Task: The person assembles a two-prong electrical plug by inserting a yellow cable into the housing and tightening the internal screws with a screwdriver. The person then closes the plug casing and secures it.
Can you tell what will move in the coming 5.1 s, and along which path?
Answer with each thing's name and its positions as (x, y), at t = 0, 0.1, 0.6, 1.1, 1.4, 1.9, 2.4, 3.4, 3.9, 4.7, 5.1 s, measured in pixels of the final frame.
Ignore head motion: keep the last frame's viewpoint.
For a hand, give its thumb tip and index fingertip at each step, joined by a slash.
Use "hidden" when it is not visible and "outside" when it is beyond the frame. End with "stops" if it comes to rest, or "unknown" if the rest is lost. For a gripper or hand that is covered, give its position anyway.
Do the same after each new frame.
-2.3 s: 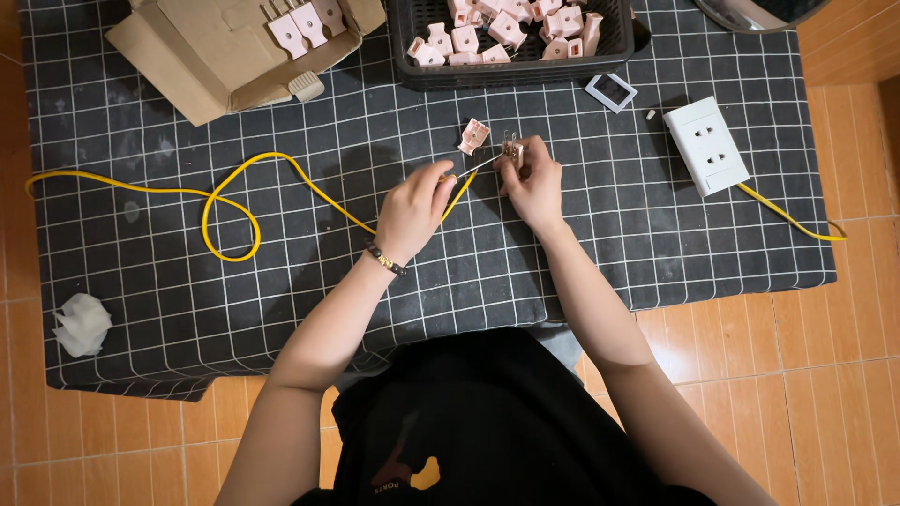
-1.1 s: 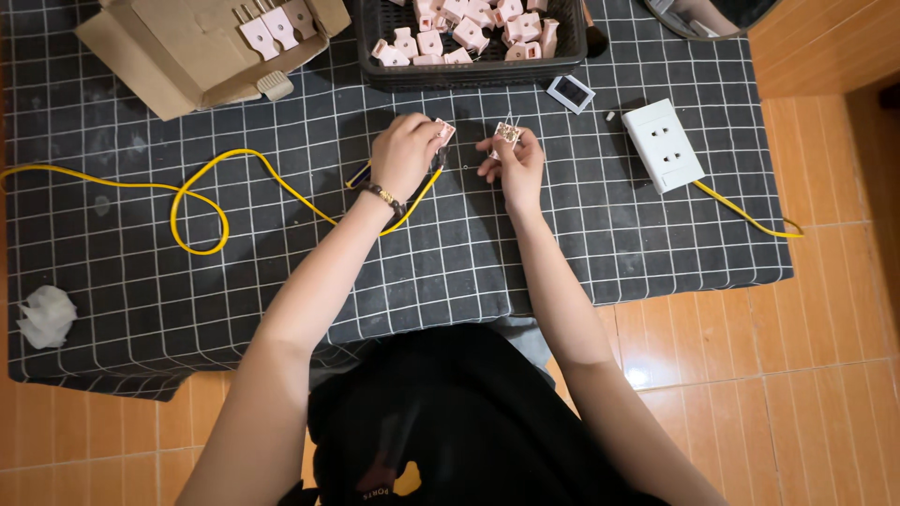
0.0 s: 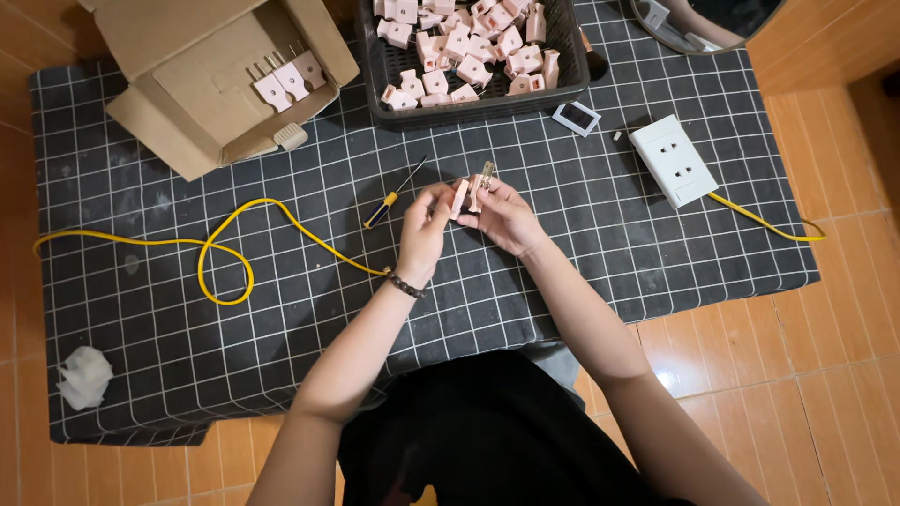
pink plug cover half: (460, 198) (457, 199) (465, 193) (453, 197) (451, 198) (455, 195) (462, 196) (473, 193) (513, 167) (495, 173) (474, 189)
pink plug body with two prongs: (478, 191) (478, 192) (490, 183) (482, 187) (476, 192) (482, 189) (475, 192) (477, 193) (515, 167) (498, 173) (475, 188)
left hand: (450, 194)/(459, 196) (450, 193)/(457, 189) (453, 196)/(446, 170) (448, 198)/(451, 169) (446, 198)/(444, 169) (467, 210)/(457, 177) (465, 212)/(464, 181) (470, 216)/(470, 189) (476, 220)/(482, 199) (470, 219)/(480, 204) (456, 199)/(450, 180)
right hand: (478, 186)/(465, 185) (474, 188)/(462, 183) (485, 176)/(474, 173) (478, 179)/(465, 176) (470, 186)/(461, 184) (472, 181)/(462, 176) (473, 204)/(456, 184) (463, 193)/(457, 177) (503, 161)/(498, 148) (482, 180)/(485, 161) (464, 197)/(465, 177)

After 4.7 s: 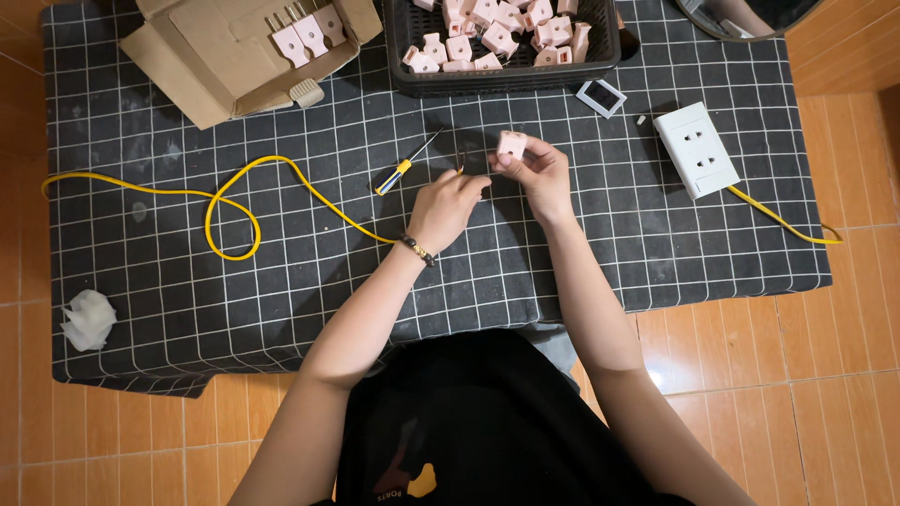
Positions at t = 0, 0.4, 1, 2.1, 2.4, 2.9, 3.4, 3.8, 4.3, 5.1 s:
yellow and blue screwdriver: (406, 163) (406, 163) (406, 163) (406, 163) (422, 144) (438, 150) (462, 170) stops
pink plug cover half: (510, 148) (487, 163) (474, 173) (475, 168) (491, 159) (513, 140) (521, 137) (518, 138) (516, 138) (512, 146)
pink plug body with two prongs: (513, 148) (489, 161) (476, 170) (476, 167) (492, 157) (516, 139) (525, 137) (523, 138) (520, 138) (519, 145)
left hand: (481, 193)/(492, 179) (468, 171)/(464, 151) (463, 166)/(463, 145) (477, 166)/(465, 143) (442, 159)/(439, 145) (421, 149)/(427, 141) (453, 173)/(453, 166) stops
right hand: (496, 153)/(501, 134) (476, 169)/(479, 149) (462, 181)/(465, 154) (459, 173)/(461, 157) (472, 160)/(476, 147) (498, 143)/(504, 131) (504, 140)/(514, 133) (502, 142)/(514, 138) (500, 145)/(513, 142) (501, 151)/(520, 148)

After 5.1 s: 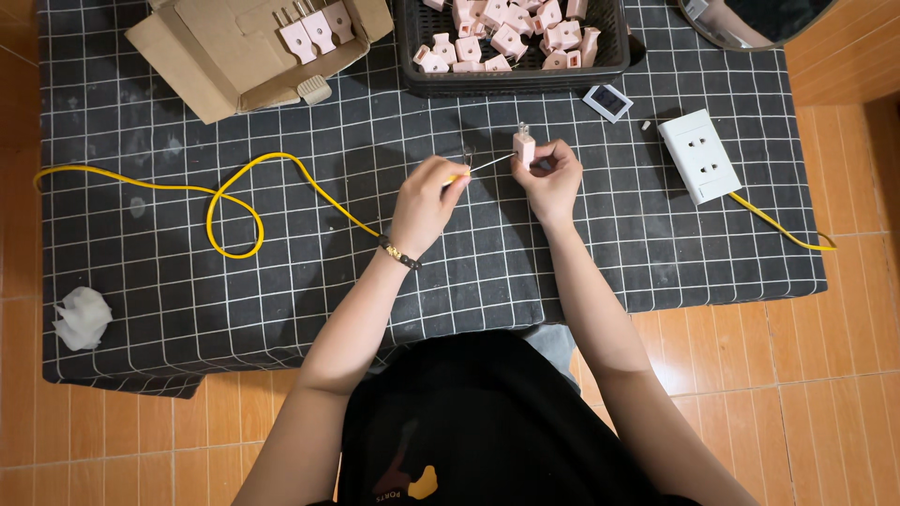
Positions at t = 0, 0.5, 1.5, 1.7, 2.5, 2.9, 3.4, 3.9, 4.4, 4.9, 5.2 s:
yellow and blue screwdriver: (470, 171) (471, 174) (475, 174) (478, 175) (486, 180) (484, 175) (483, 175) (482, 176) stops
pink plug cover half: (520, 149) (522, 152) (524, 148) (525, 141) (526, 139) (537, 133) (535, 136) (530, 138) (521, 143) stops
pink plug body with two prongs: (527, 148) (529, 150) (531, 147) (532, 140) (529, 138) (539, 132) (538, 134) (533, 137) (528, 142) stops
left hand: (468, 177)/(467, 171) (460, 170)/(467, 161) (472, 182)/(473, 172) (465, 170)/(481, 167) (485, 182)/(496, 176) (488, 181)/(493, 165) (481, 181)/(484, 169) (481, 184)/(484, 174) (469, 173)/(475, 177) (458, 172)/(463, 172) (460, 171)/(462, 165)
right hand: (509, 154)/(529, 151) (508, 157)/(531, 154) (515, 156)/(534, 150) (515, 149)/(532, 134) (514, 137)/(523, 126) (525, 132)/(526, 124) (520, 137)/(527, 128) (513, 140)/(525, 132) (507, 147)/(526, 135) (512, 151)/(530, 141) (516, 151)/(534, 140)

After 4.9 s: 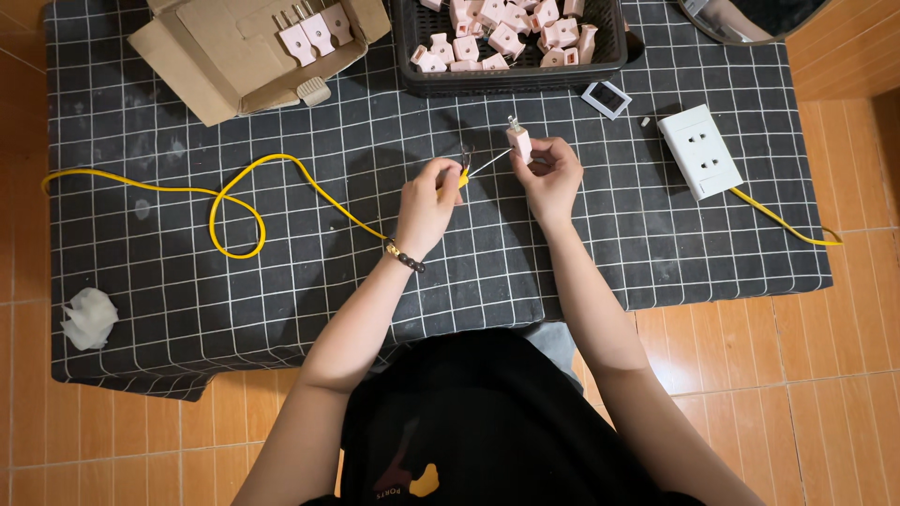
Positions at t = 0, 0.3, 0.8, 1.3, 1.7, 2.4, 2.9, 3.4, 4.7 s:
yellow and blue screwdriver: (470, 176) (473, 178) (473, 176) (481, 172) (476, 170) (478, 171) (475, 172) (473, 177) (453, 152)
left hand: (456, 171)/(461, 170) (457, 169)/(460, 164) (462, 174)/(461, 156) (463, 175)/(474, 168) (473, 182)/(470, 165) (474, 180)/(473, 169) (472, 173)/(469, 168) (469, 176)/(474, 167) (443, 155)/(458, 160)

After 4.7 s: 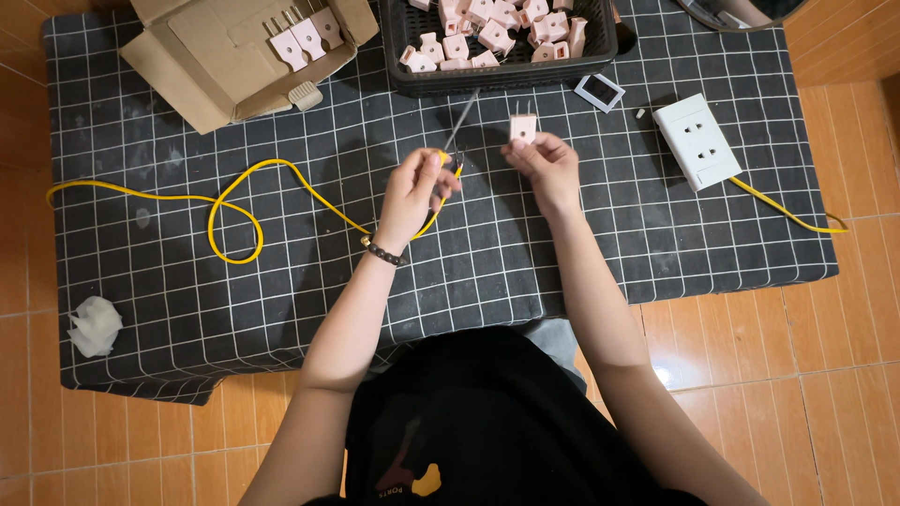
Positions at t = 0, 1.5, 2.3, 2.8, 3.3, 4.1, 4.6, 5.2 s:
yellow and blue screwdriver: (446, 149) (442, 162) (427, 163) (466, 182) (446, 178) (460, 150) (505, 128) (503, 125)
pink plug cover half: (523, 131) (464, 175) (457, 157) (475, 149) (492, 148) (497, 148) (507, 156) (506, 153)
pink plug body with two prongs: (525, 129) (466, 174) (457, 154) (475, 146) (491, 147) (495, 148) (504, 157) (504, 155)
left hand: (435, 152)/(451, 157) (477, 171)/(462, 176) (460, 153)/(457, 163) (485, 181)/(475, 144) (458, 161)/(471, 151) (449, 103)/(472, 126) (525, 69)/(507, 125) (525, 58)/(502, 107)
right hand: (510, 133)/(514, 131) (457, 196)/(466, 177) (461, 169)/(459, 154) (471, 158)/(473, 140) (495, 146)/(490, 150) (487, 158)/(505, 135) stops

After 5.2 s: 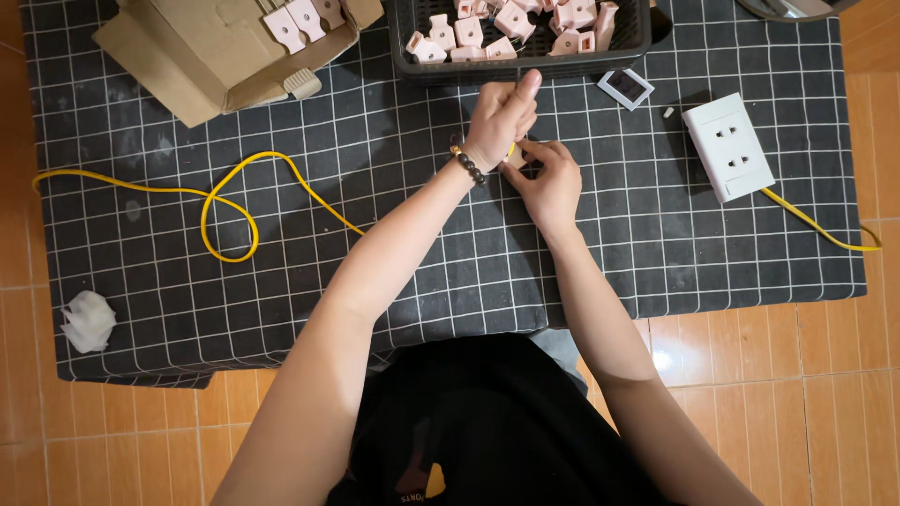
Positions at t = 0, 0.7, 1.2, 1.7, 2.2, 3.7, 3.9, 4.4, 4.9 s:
yellow and blue screwdriver: (516, 135) (560, 151) (513, 123) (495, 135) (505, 141) (508, 141) hidden hidden hidden
pink plug body with two prongs: (515, 157) (495, 138) (498, 142) stops
left hand: (545, 63)/(516, 114) (601, 144)/(563, 165) (529, 119)/(531, 129) (475, 125)/(465, 142) (490, 120)/(486, 126) (508, 114)/(502, 114) (517, 125)/(514, 116) (542, 126)/(534, 127) (553, 115)/(539, 131)
right hand: (499, 162)/(514, 137) (521, 147)/(557, 144) (499, 158)/(515, 132) (497, 163)/(513, 132) (498, 163)/(513, 134) (500, 164)/(515, 134) (500, 163)/(516, 137) (499, 162)/(514, 152) (497, 156)/(523, 161)

